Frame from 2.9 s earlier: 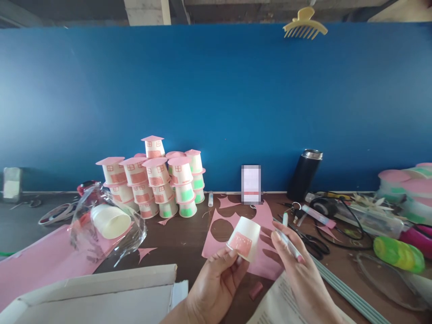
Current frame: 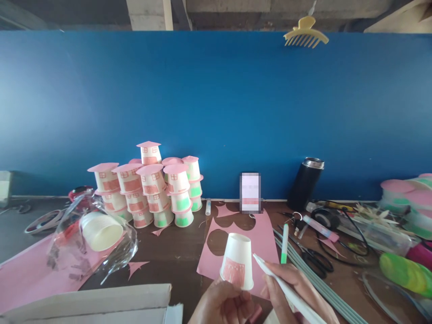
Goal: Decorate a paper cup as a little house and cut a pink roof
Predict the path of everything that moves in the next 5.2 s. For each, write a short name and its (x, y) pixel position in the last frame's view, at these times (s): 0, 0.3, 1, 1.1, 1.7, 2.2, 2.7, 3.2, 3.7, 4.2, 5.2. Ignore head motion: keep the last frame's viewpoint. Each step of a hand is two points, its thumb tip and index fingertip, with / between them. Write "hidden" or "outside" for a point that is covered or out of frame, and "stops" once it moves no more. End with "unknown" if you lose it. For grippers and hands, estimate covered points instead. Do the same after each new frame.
white paper cup with pink drawings: (237, 261) (239, 264) (241, 266) stops
left hand: (239, 283)/(236, 287) (242, 285)/(239, 290) (245, 287)/(247, 285) (246, 287)/(246, 286) (247, 290)/(250, 290) (247, 291)/(250, 290) (247, 289)/(251, 291) (247, 291)/(251, 294) (248, 293)/(253, 291) (248, 292)/(252, 296) (245, 289)/(249, 296)

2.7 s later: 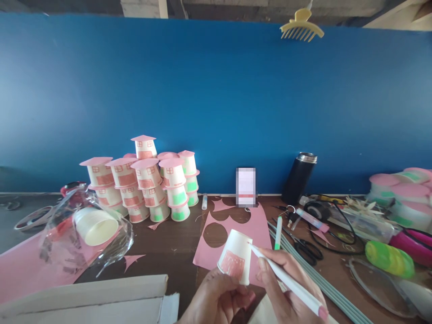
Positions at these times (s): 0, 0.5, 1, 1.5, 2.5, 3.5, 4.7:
left hand: (241, 276)/(245, 278) (241, 277)/(245, 280) (242, 279)/(247, 278) (242, 278)/(246, 282) (239, 276)/(243, 282) (239, 276)/(239, 278) (235, 273)/(236, 275)

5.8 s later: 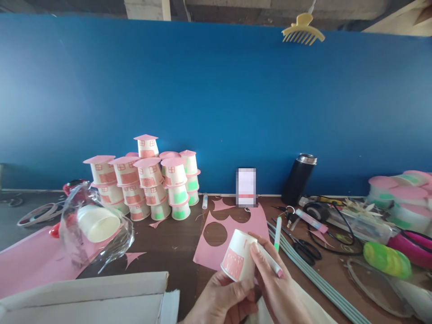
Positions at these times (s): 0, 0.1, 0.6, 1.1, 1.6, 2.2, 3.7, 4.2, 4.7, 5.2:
white marker with pink end: (269, 259) (267, 261) (294, 279) (295, 278) (292, 275) stops
left hand: (251, 279)/(253, 275) (247, 274)/(249, 280) (239, 267)/(241, 283) (244, 271)/(246, 293) (245, 272)/(247, 290) (246, 271)/(248, 294) (243, 271)/(245, 284) (242, 270)/(242, 286) (239, 268)/(240, 280) (240, 267)/(240, 280)
right hand: (255, 244)/(247, 233) (253, 247)/(246, 235) (271, 262)/(267, 252) (266, 261)/(266, 261) stops

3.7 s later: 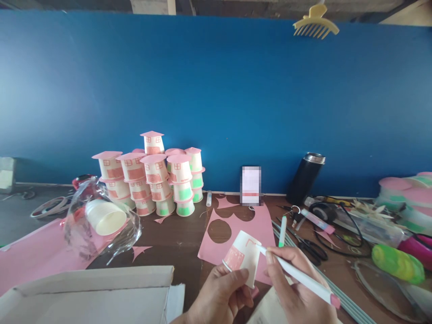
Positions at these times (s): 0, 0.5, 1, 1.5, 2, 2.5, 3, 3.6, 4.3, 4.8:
white marker with pink end: (298, 274) (299, 274) (299, 274) (297, 273) (295, 274) (293, 276) (292, 276) (292, 277) (294, 281) (295, 284)
left hand: (249, 268)/(251, 281) (248, 267)/(247, 283) (245, 265)/(246, 277) (246, 265)/(246, 277) (246, 266)/(246, 279) (244, 264)/(247, 277) (245, 264)/(245, 276) (245, 265)/(245, 274) (239, 263)/(235, 269) (246, 267)/(244, 275)

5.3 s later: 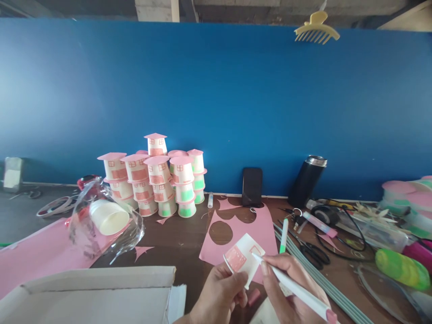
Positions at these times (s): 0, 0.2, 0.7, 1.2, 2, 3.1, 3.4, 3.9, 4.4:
white marker with pink end: (293, 285) (293, 286) (291, 284) (291, 284) (290, 283) (306, 275) (290, 248) (257, 208) (258, 199)
left hand: (253, 270)/(251, 279) (254, 269)/(252, 279) (254, 268)/(253, 281) (250, 269)/(246, 279) (245, 265)/(241, 274) (242, 262)/(234, 270) (243, 262)/(236, 272) (246, 262)/(241, 275) (247, 263)/(242, 272)
right hand: (266, 268)/(265, 267) (266, 271)/(265, 269) (265, 268)/(264, 266) (265, 269)/(263, 267) (264, 268)/(263, 268) (279, 255)/(275, 239) (274, 236)/(267, 222) (253, 214)/(248, 203) (256, 205)/(253, 196)

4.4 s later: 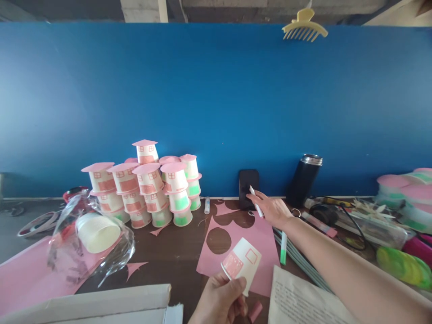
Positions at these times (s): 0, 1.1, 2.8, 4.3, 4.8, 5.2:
white paper cup with pink drawings: (242, 265) (244, 266) (234, 259) (237, 260) (235, 259) (236, 257)
white marker with pink end: (256, 202) (334, 182) (289, 293) (289, 293) (299, 289) (273, 271)
left hand: (246, 276)/(242, 285) (249, 279)/(246, 291) (236, 268)/(230, 276) (240, 272)/(235, 281) (238, 270)/(232, 278) (240, 273)/(241, 281)
right hand: (254, 209)/(250, 199) (306, 171)/(308, 159) (261, 275)/(262, 273) (261, 275)/(259, 271) (270, 268)/(264, 256) (255, 265)/(256, 242)

